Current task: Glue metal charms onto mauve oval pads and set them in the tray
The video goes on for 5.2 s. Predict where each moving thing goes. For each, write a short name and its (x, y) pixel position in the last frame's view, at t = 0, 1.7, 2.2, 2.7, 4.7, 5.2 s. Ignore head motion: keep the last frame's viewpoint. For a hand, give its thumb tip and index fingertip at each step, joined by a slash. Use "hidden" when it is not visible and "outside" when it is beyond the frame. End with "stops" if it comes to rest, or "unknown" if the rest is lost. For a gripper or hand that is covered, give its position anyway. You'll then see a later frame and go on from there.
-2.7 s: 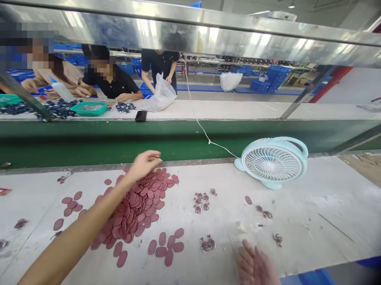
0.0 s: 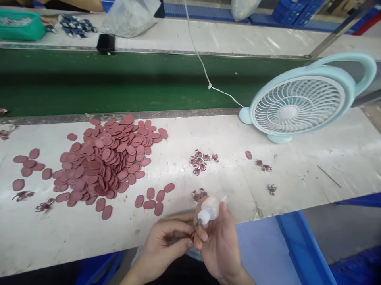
clear glue bottle: (211, 209) hidden hidden (222, 208) (222, 214) (232, 228)
mauve oval pad: (192, 235) (191, 224) (188, 222) (185, 220) hidden (187, 224)
left hand: (194, 240)/(199, 239) (184, 228)/(188, 215) unknown

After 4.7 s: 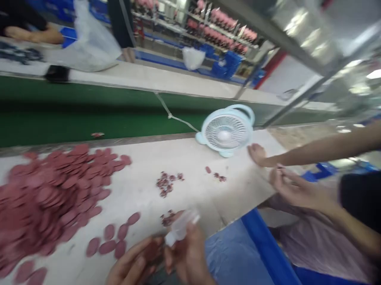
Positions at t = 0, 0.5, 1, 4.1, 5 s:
clear glue bottle: (183, 226) (198, 236) hidden (179, 201) (179, 201)
mauve oval pad: hidden (153, 249) (152, 249) (136, 257) (143, 275)
metal charm: hidden hidden hidden (211, 209) (151, 268)
right hand: (197, 213)/(179, 219) (184, 242)/(185, 227) unknown

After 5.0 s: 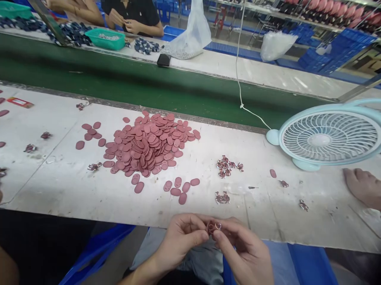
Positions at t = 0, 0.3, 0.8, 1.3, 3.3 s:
mauve oval pad: (210, 227) (211, 227) (214, 229) (233, 236) hidden
metal charm: (216, 226) (217, 224) (220, 227) (241, 235) hidden
mauve oval pad: (195, 182) (195, 182) (195, 182) (195, 182) (187, 205)
left hand: (210, 236)/(208, 235) (211, 232)/(211, 235) (214, 235)/(214, 240) (205, 221)/(208, 215) (195, 206)/(190, 194)
right hand: (215, 232)/(212, 224) (217, 230)/(214, 226) (219, 232)/(217, 228) (247, 236)/(243, 230) (261, 253)/(255, 258)

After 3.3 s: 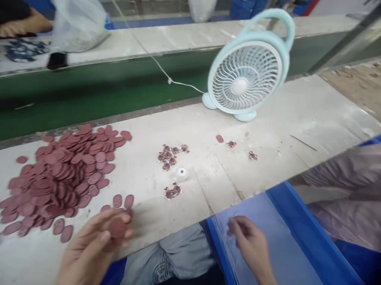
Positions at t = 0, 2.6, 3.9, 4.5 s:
clear glue bottle: (180, 174) hidden hidden (208, 172)
mauve oval pad: (117, 228) (136, 240) (131, 241) (115, 237)
left hand: (117, 227)/(117, 213) (138, 246)/(152, 224) (134, 242)/(146, 224) (115, 239)/(127, 222)

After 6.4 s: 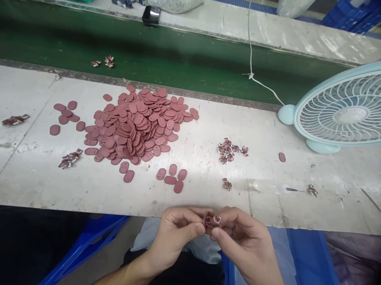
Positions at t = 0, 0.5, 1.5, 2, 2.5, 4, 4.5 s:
mauve oval pad: (208, 222) (209, 218) (271, 241) hidden hidden hidden hidden
metal charm: (216, 221) (216, 219) (281, 247) hidden hidden hidden hidden
mauve oval pad: (182, 175) (182, 175) hidden hidden (199, 197) hidden (187, 201)
left hand: (204, 225)/(205, 228) (205, 224)/(205, 224) (179, 181)/(191, 176) (191, 178)/(195, 171) (196, 202)/(209, 200) unknown
right hand: (212, 226)/(214, 226) (215, 227)/(215, 224) (280, 248)/(281, 244) (239, 225)/(238, 225) unknown

